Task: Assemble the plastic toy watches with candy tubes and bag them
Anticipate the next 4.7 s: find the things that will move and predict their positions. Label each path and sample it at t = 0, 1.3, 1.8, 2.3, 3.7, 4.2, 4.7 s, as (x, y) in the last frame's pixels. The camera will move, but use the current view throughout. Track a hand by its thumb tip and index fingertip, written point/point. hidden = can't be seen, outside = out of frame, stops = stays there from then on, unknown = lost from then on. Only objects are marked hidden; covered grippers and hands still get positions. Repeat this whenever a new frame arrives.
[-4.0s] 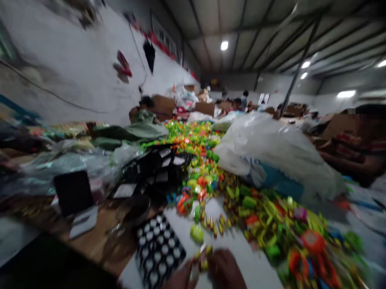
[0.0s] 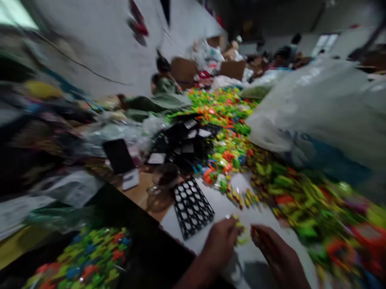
yellow-green toy watch: (240, 230) hidden hidden (244, 262) hidden hidden hidden
green toy watch: (224, 185) (224, 185) (224, 185) (224, 185) (224, 185) (229, 183) (246, 193)
bunch of yellow and red candy tubes: (258, 236) hidden hidden hidden (248, 215) (246, 229) (265, 208)

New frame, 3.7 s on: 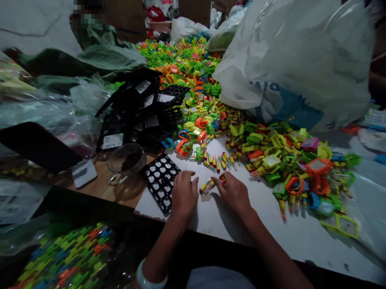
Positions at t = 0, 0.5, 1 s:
green toy watch: (198, 154) (203, 152) (220, 159)
bunch of yellow and red candy tubes: (223, 179) (223, 191) (237, 170)
left hand: (195, 177)/(196, 173) (205, 157)/(202, 157) (216, 166)/(217, 162)
right hand: (218, 178)/(223, 180) (220, 191)/(224, 192) (231, 166)/(228, 167)

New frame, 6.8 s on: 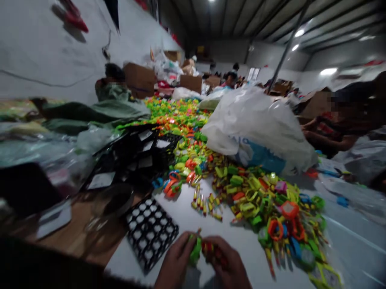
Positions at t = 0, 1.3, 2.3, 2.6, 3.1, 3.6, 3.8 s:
green toy watch: (195, 250) (212, 282) hidden hidden hidden hidden hidden
green toy watch: hidden (180, 188) (182, 191) (192, 207) (208, 225) (205, 234) (206, 235)
orange toy watch: hidden hidden hidden (178, 197) (185, 205) stops
bunch of yellow and red candy tubes: hidden (222, 286) (217, 234) (216, 224) (222, 236) stops
left hand: (199, 235)/(202, 242) (215, 265)/(213, 280) (180, 190)/(182, 186) (188, 206)/(190, 205) (205, 222)/(209, 216) (206, 228)/(209, 232) (207, 228)/(209, 233)

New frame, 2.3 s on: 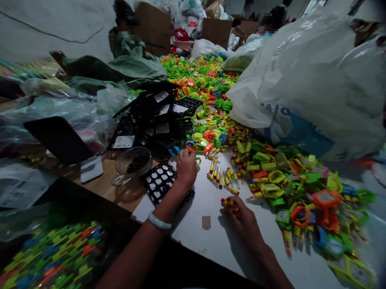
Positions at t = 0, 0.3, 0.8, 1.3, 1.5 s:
green toy watch: (197, 161) (208, 179) (225, 199) (220, 207) (221, 208)
orange toy watch: hidden (193, 167) (200, 175) stops
bunch of yellow and red candy tubes: (231, 206) (232, 199) (238, 211) stops
left hand: (195, 159)/(197, 156) (204, 176)/(205, 176) (221, 196)/(225, 189) (222, 201)/(224, 204) (223, 201)/(224, 205)
right hand: (228, 206)/(225, 202) (226, 198)/(223, 186) (228, 209)/(228, 209) (234, 211)/(230, 204) (235, 212)/(231, 204)

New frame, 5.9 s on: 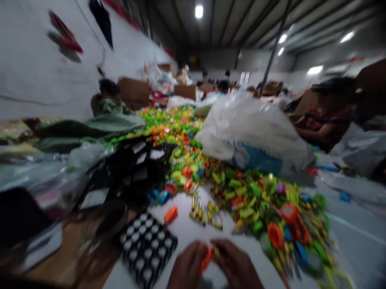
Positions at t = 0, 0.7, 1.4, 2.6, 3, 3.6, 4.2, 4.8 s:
black perforated plastic tray: (147, 250) (147, 250) (147, 250) (147, 250) (147, 250) (147, 250) (147, 250) (144, 241)
orange toy watch: hidden (208, 263) (211, 278) (249, 208) stops
orange toy watch: (171, 214) (171, 214) (171, 214) (207, 246) (205, 246) (213, 255) (211, 266) (264, 205)
bunch of yellow and red candy tubes: hidden (218, 253) hidden (219, 243) (218, 246) (223, 253) hidden hidden

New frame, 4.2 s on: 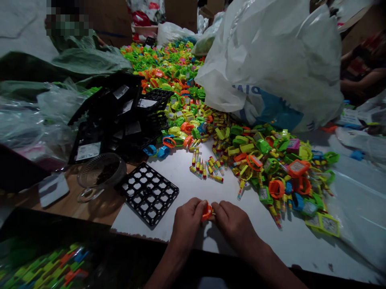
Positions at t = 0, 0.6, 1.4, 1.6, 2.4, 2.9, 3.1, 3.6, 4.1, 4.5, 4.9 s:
black perforated plastic tray: (148, 194) (139, 191) (147, 196) stops
orange toy watch: (207, 212) (272, 162) (284, 156) stops
blue toy watch: (162, 152) (159, 152) (189, 178) (195, 183) (202, 198) (204, 196) (200, 197) (201, 201) (201, 202) (201, 216) (225, 185)
bunch of yellow and red candy tubes: hidden hidden (215, 190) (213, 188) (217, 194) (216, 197) (220, 197) (210, 197) (210, 198) (209, 221) hidden
left hand: (205, 199)/(206, 210) (172, 159)/(168, 156) (189, 187)/(189, 186) (194, 191)/(195, 189) (200, 197)/(200, 190) (200, 193)/(203, 192) (197, 193)/(200, 194) (196, 198)/(200, 198) (197, 198)/(202, 200) (199, 203)/(199, 215) (197, 180)/(199, 191)
right hand: (214, 214)/(210, 205) (269, 182)/(270, 165) (219, 187)/(220, 186) (211, 186)/(216, 188) (211, 193)/(210, 193) (206, 199)/(206, 202) (213, 198)/(211, 195) (212, 203)/(205, 194) (213, 204)/(206, 194) (211, 217)/(205, 207) (241, 193)/(235, 185)

